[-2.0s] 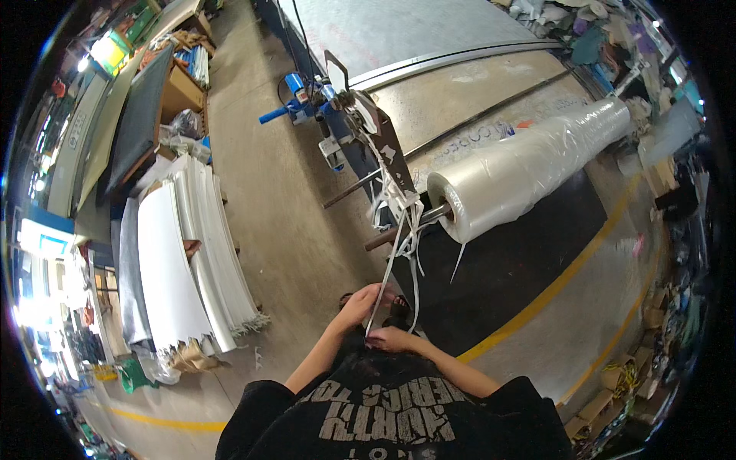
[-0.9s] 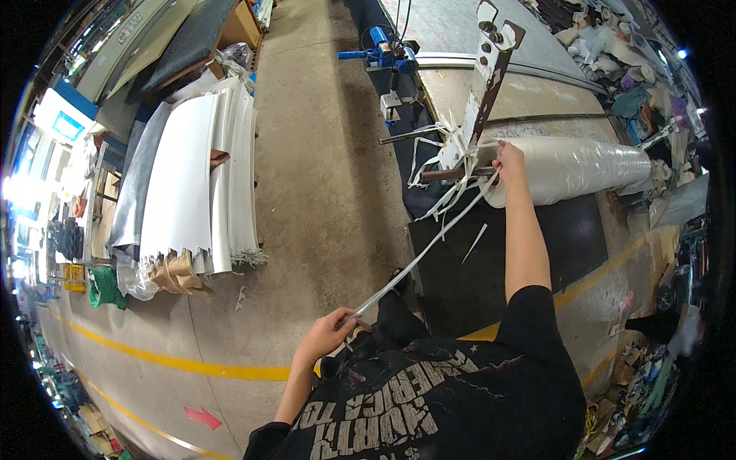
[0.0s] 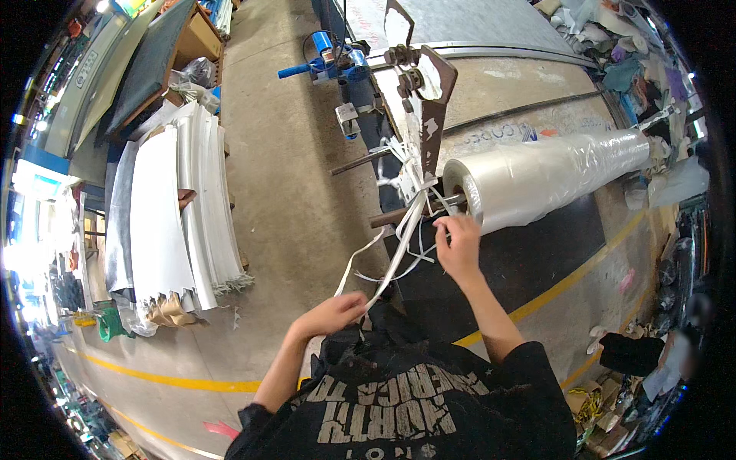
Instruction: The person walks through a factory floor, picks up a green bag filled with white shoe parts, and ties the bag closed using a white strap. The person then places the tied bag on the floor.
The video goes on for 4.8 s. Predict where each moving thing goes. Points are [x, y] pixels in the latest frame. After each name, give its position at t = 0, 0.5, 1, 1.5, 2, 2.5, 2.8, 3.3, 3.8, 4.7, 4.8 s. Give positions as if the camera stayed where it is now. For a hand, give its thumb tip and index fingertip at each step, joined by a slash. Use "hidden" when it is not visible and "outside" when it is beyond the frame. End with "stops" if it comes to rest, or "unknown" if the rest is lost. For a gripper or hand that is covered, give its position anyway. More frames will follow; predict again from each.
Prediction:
white plastic strap: [397, 255] [346, 321] [298, 324] [269, 346] [162, 335] [159, 438] [132, 430] [138, 452] [113, 445] [85, 413] [79, 393]
left hand: [365, 306]/[364, 310] [278, 387]/[278, 394] [237, 347]/[252, 346] [212, 389]/[218, 387] [164, 443]/[163, 439] outside/[145, 456] [123, 455]/[118, 452] unknown
right hand: [438, 228]/[438, 225] [420, 212]/[416, 220] [272, 356]/[276, 364] [367, 256]/[344, 253] [194, 142]/[190, 150] [96, 352]/[101, 354] [94, 365]/[97, 366] [142, 393]/[148, 393] [123, 417]/[124, 418] [84, 394]/[85, 394] [76, 388]/[77, 389]

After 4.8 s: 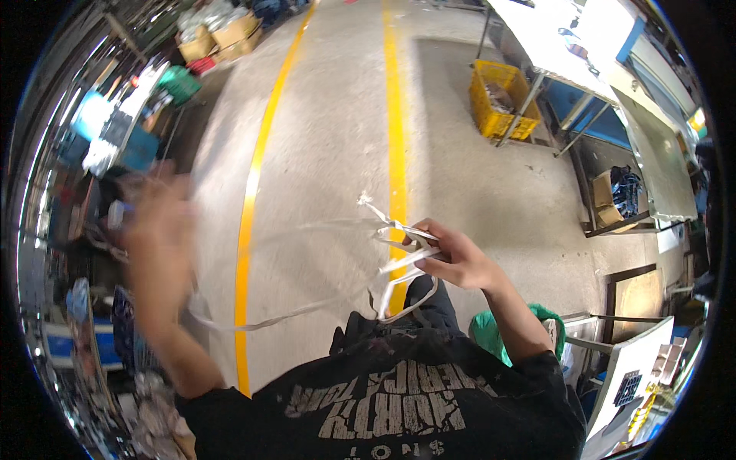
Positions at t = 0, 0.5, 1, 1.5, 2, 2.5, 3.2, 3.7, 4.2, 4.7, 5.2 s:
white plastic strap: [385, 247] [415, 11] outside outside outside outside outside stops
left hand: [187, 221]/[180, 189] [410, 8]/[410, 5] outside outside outside outside outside outside outside outside outside
right hand: [420, 264]/[408, 242] [432, 21]/[427, 11] outside outside outside outside outside outside outside stops

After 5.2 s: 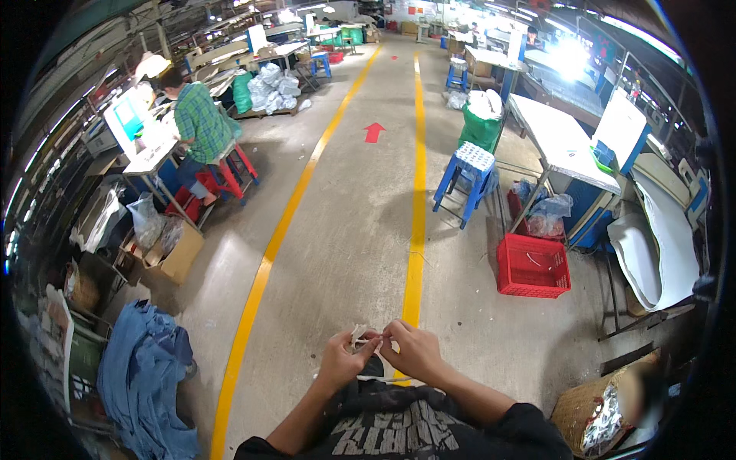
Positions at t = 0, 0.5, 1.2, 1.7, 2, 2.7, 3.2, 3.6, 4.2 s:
white plastic strap: [368, 339] [398, 186] [408, 107] [432, 88] [448, 85] [448, 76] [456, 81] [471, 87] [484, 89]
left hand: [374, 340]/[372, 335] [401, 190]/[394, 193] [408, 110]/[409, 109] [430, 89]/[434, 88] [436, 84]/[440, 84] [445, 76]/[448, 75] [452, 80]/[455, 81] [467, 86]/[469, 87] [480, 88]/[483, 88]
right hand: [384, 342]/[390, 335] [403, 194]/[409, 191] [413, 108]/[414, 108] [434, 88]/[437, 89] [441, 83]/[444, 84] [448, 77]/[450, 78] [454, 82]/[456, 83] [467, 84]/[469, 85] [482, 88]/[483, 89]

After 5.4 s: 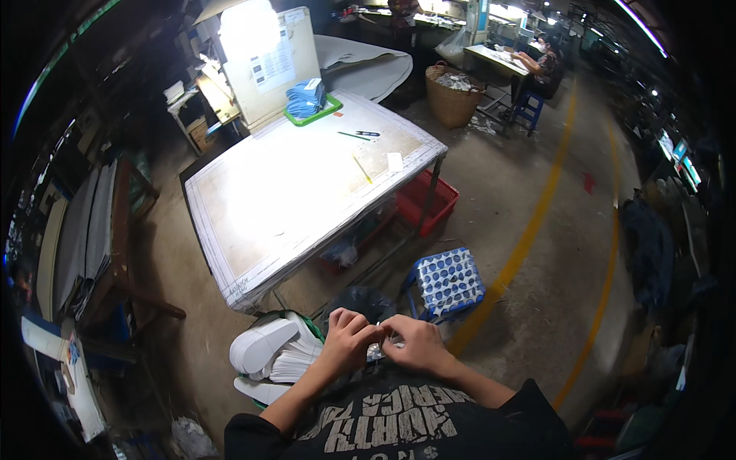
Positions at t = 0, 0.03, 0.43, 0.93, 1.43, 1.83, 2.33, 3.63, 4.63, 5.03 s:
white plastic strap: [377, 342] [379, 341] [405, 309] [447, 334] [379, 349] [371, 353] [359, 356] [358, 346] [360, 318] [366, 317]
left hand: [375, 337]/[378, 331] [375, 338]/[379, 332] [367, 333]/[372, 328] [372, 342]/[381, 338] [368, 346]/[372, 336] [361, 348]/[366, 341] [352, 347]/[353, 341] [341, 346]/[349, 336] [352, 334]/[352, 326] [356, 338]/[361, 328]
right hand: [384, 338]/[382, 328] [384, 340]/[382, 329] [382, 334]/[384, 326] [382, 346]/[384, 334] [383, 341]/[384, 336] [379, 349]/[377, 341] [365, 347]/[368, 341] [356, 346]/[352, 335] [367, 331]/[365, 316] [371, 339]/[371, 322]

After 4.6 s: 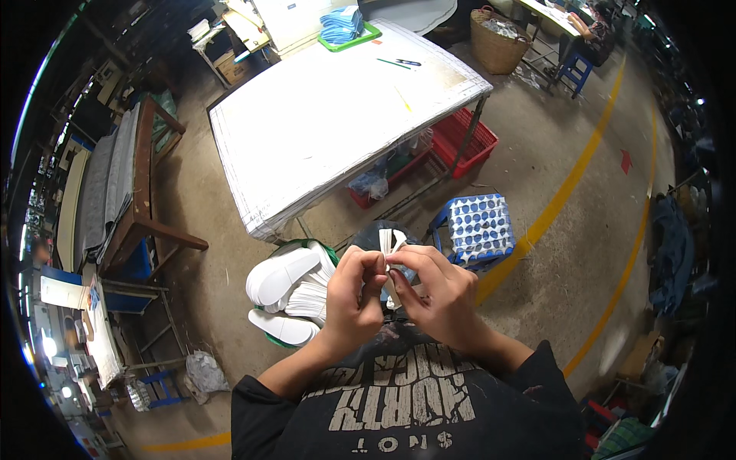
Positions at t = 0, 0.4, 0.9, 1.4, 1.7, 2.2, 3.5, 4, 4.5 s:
white plastic strap: [390, 259] [397, 257] [403, 251] [396, 269] [395, 264] [372, 272] [459, 270] [544, 185] [377, 220]
left hand: [379, 276]/[380, 267] [382, 280]/[390, 270] [392, 277]/[400, 274] [389, 276]/[384, 268] [380, 275]/[381, 266] [345, 265]/[364, 262] [255, 274]/[269, 274] [309, 214]/[321, 216] [346, 220]/[356, 222]
right hand: [396, 274]/[397, 256] [400, 283]/[403, 265] [412, 258]/[417, 250] [407, 264]/[408, 253] [400, 269]/[403, 261] [388, 262]/[388, 258] [464, 278]/[463, 282] [561, 200]/[563, 208] [492, 85]/[497, 86]

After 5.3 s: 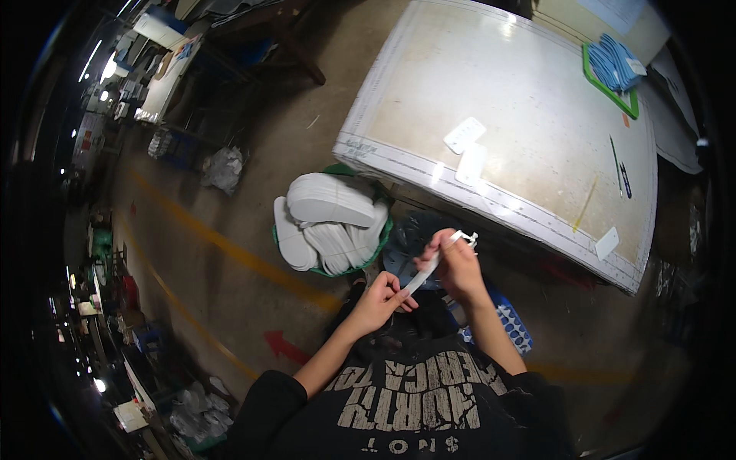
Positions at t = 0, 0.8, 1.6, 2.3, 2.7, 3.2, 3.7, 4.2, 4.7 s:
white plastic strap: [430, 264] [303, 241] [292, 232] [277, 213] hidden hidden hidden [288, 201] hidden
green bag of white shoe insoles: [331, 222] [349, 222] [345, 214] [329, 200] [329, 201] [334, 197] [340, 196] [334, 196] [331, 201]
left hand: [403, 288]/[395, 282] [295, 237]/[301, 241] [294, 234]/[301, 234] [274, 223]/[283, 221] [272, 225]/[280, 223] [269, 218]/[277, 219] [294, 209]/[292, 213] [290, 205]/[295, 210] [275, 216]/[281, 217]
right hand: [445, 234]/[432, 241] [299, 249]/[310, 247] [287, 231]/[293, 231] [270, 215]/[276, 215] [271, 216]/[278, 217] [269, 215]/[281, 220] [282, 219]/[291, 217] [274, 208]/[278, 203] [273, 211]/[278, 209]

